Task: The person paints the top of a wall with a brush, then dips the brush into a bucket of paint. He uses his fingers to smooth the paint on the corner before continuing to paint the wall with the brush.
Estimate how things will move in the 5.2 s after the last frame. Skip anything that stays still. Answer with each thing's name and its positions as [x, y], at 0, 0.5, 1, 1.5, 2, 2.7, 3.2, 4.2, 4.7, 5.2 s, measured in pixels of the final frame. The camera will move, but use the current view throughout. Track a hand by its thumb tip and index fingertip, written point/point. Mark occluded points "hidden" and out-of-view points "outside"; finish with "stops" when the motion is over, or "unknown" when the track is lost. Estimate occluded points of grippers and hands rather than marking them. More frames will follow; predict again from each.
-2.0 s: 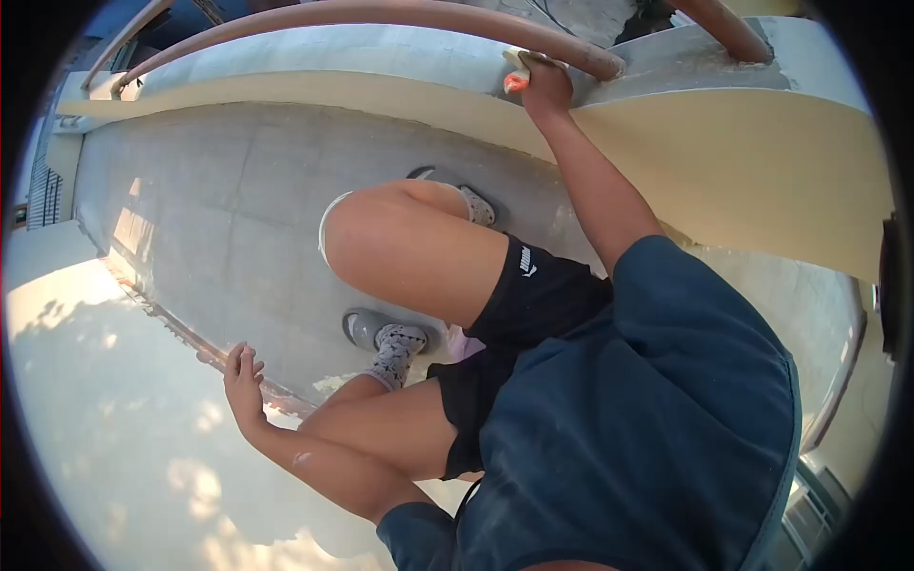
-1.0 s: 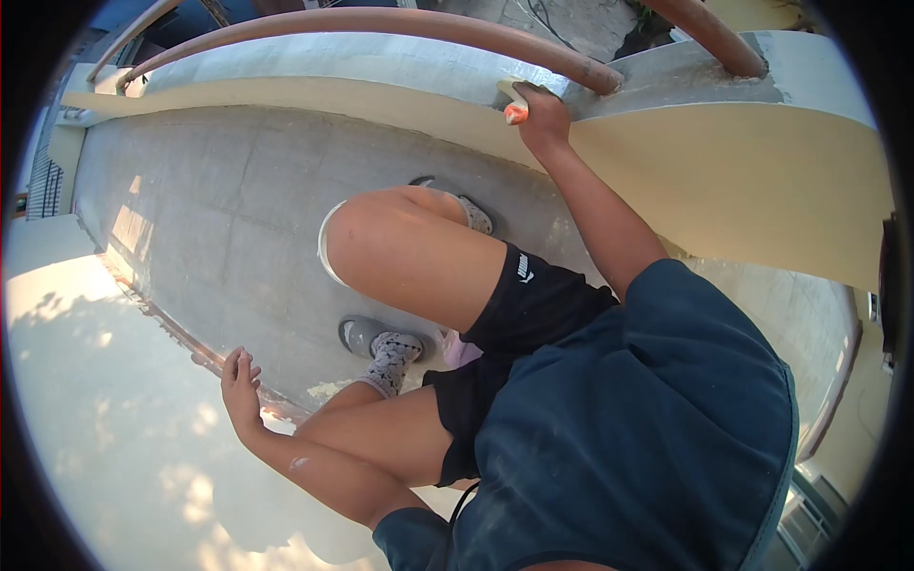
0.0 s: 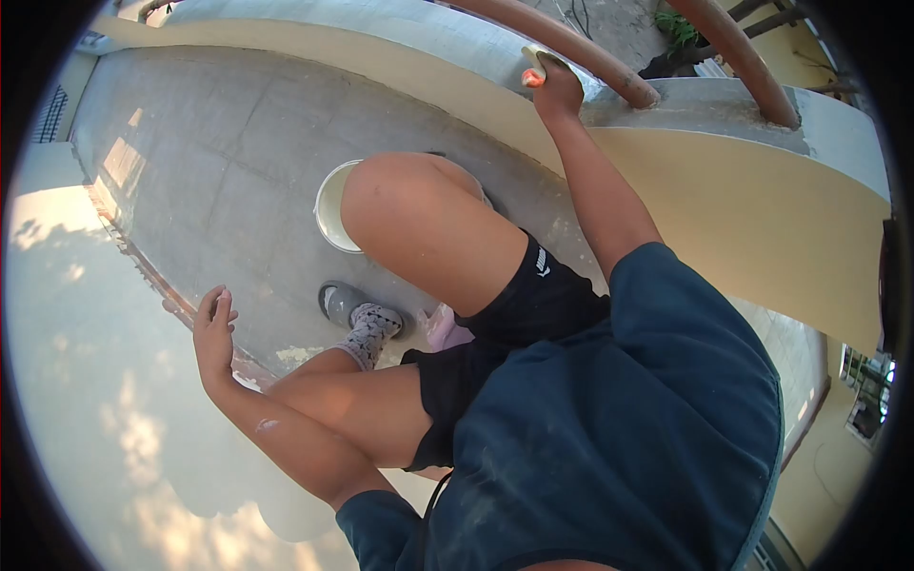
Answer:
wide paintbrush with orange-tipped handle: [534, 67] [535, 80] [518, 109] [541, 120] [542, 116] [550, 96] [557, 83] [559, 76] [555, 85] [540, 131]
left hand: [223, 291]/[223, 287] [228, 285]/[226, 284] [230, 288]/[228, 284] [229, 287]/[229, 284] [229, 287]/[229, 286] [233, 283]/[231, 282] [233, 280]/[232, 278] [232, 277]/[229, 277] [235, 274]/[233, 274] [233, 282]/[233, 282]
right hand: [539, 73]/[536, 56] [541, 90]/[537, 71] [527, 111]/[518, 90] [553, 119]/[547, 100] [551, 123]/[543, 106] [557, 107]/[552, 86] [565, 89]/[563, 76] [570, 79]/[566, 61] [564, 92]/[560, 77] [544, 139]/[540, 114]

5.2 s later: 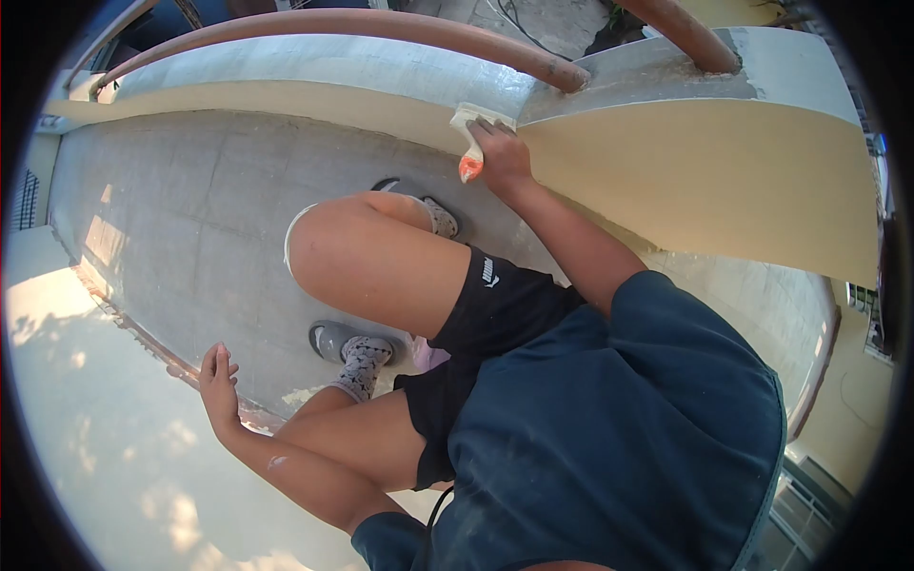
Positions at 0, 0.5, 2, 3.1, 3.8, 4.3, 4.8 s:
wide paintbrush with orange-tipped handle: [474, 140] [466, 130] [460, 149] [514, 194] [503, 187] [524, 167] [382, 92]
left hand: [219, 345]/[221, 344] [222, 345]/[222, 344] [218, 342]/[217, 339] outside outside outside [385, 343]/[386, 338]
right hand: [480, 147]/[471, 123] [473, 131]/[464, 115] [468, 152]/[455, 130] [517, 202]/[509, 185] [502, 198]/[495, 177] [507, 169]/[502, 129] [376, 130]/[367, 46]

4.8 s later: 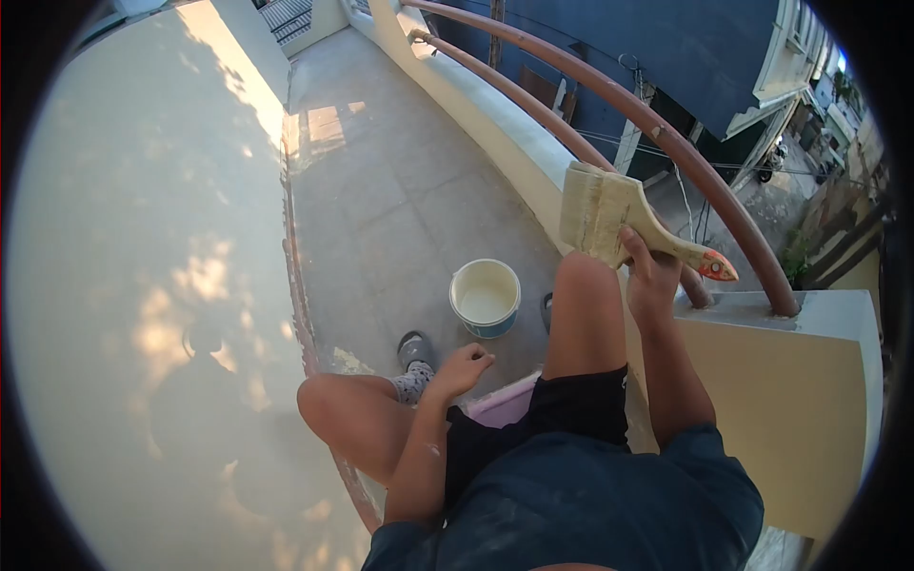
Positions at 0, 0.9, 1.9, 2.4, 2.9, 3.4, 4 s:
wide paintbrush with orange-tipped handle: [631, 221] [502, 249] [547, 246] [561, 247] [586, 256] [621, 287] [609, 338]
left hand: [493, 356]/[488, 360] [515, 412]/[510, 388] [521, 413]/[513, 388] [514, 402]/[518, 375] [527, 389]/[527, 362] [485, 270]/[481, 256] [462, 261]/[450, 242]
right hand: [624, 230]/[635, 203] [497, 258]/[501, 247] [536, 249]/[538, 244] [554, 247]/[559, 240] [574, 254]/[588, 238] [620, 287]/[625, 269] [608, 343]/[622, 328]

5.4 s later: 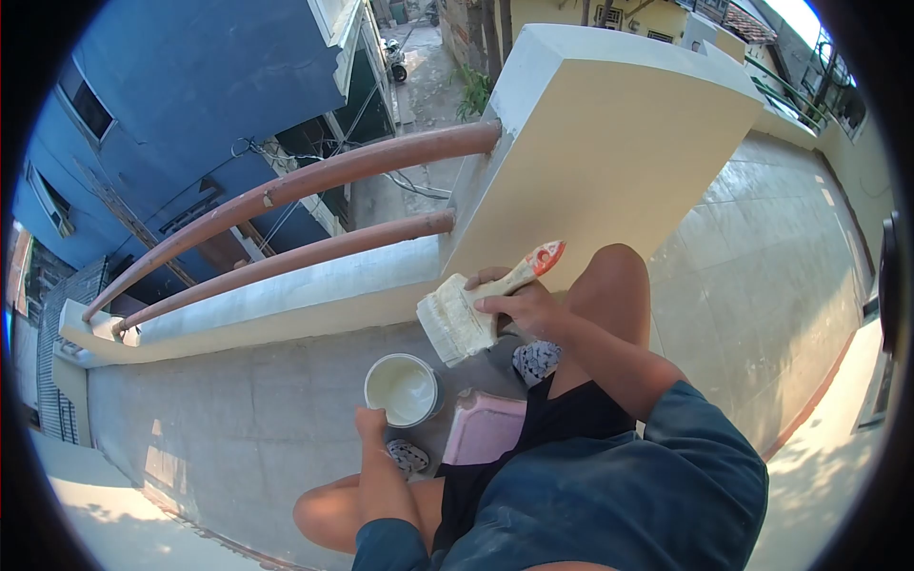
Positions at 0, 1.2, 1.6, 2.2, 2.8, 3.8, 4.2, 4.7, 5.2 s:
wide paintbrush with orange-tipped handle: [478, 303] [470, 310] [471, 310] [460, 310] [456, 317] [461, 310] stops
left hand: [373, 407]/[359, 403] [517, 64]/[513, 61] [517, 62]/[516, 59] [520, 63]/[515, 59] [506, 56]/[500, 58] [520, 62]/[516, 58] [513, 65]/[509, 63] [506, 61]/[501, 60] [491, 51]/[474, 50]
right hand: [477, 303]/[469, 286] [473, 318]/[454, 317] [476, 318]/[456, 316] [466, 320]/[447, 316] [463, 325]/[443, 322] [464, 318]/[445, 313] stops

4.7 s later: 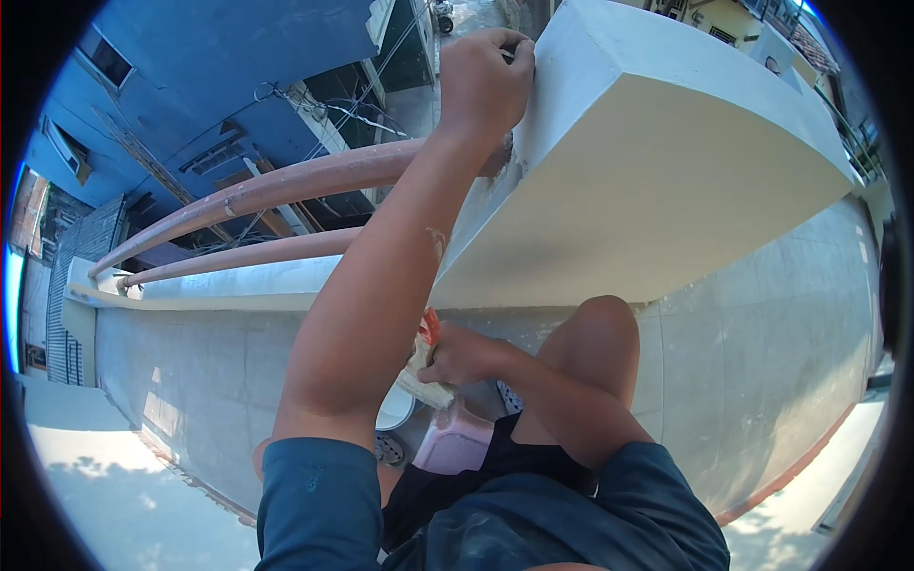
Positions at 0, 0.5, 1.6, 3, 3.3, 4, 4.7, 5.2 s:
wide paintbrush with orange-tipped handle: [423, 365] [426, 366] [373, 390] [374, 385] hidden hidden [356, 404] [373, 390]
left hand: [529, 48]/[523, 45] [503, 31]/[479, 27] [253, 399]/[254, 396] [231, 399]/[230, 392] unknown
right hand: [427, 379]/[409, 365] [427, 376]/[407, 362] [380, 392]/[365, 367] [369, 395]/[364, 379] unknown

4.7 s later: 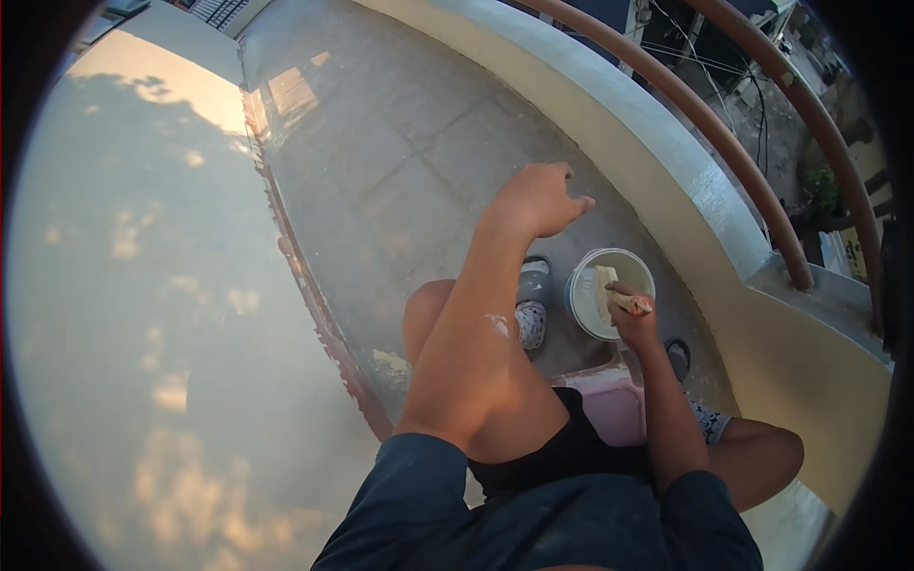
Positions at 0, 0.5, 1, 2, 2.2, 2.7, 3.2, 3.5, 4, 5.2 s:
wide paintbrush with orange-tipped handle: [615, 295] [629, 297] [651, 290] [641, 303] [644, 300] [631, 310] [656, 308] [663, 307] [655, 306] [645, 305]
left hand: [587, 203]/[561, 174] [588, 196]/[561, 167] [588, 190]/[560, 160] [598, 195]/[574, 169] [602, 195]/[578, 168] [614, 197]/[588, 168] [605, 191]/[580, 161] [605, 192]/[581, 161] [635, 257]/[617, 222] [601, 210]/[575, 177]
right hand: [614, 305]/[609, 288] [623, 304]/[624, 283] [655, 290]/[648, 282] [632, 309]/[640, 299] [634, 306]/[640, 297] [622, 319]/[632, 302] [654, 310]/[658, 297] [658, 309]/[665, 292] [649, 308]/[656, 295] [637, 308]/[642, 299]

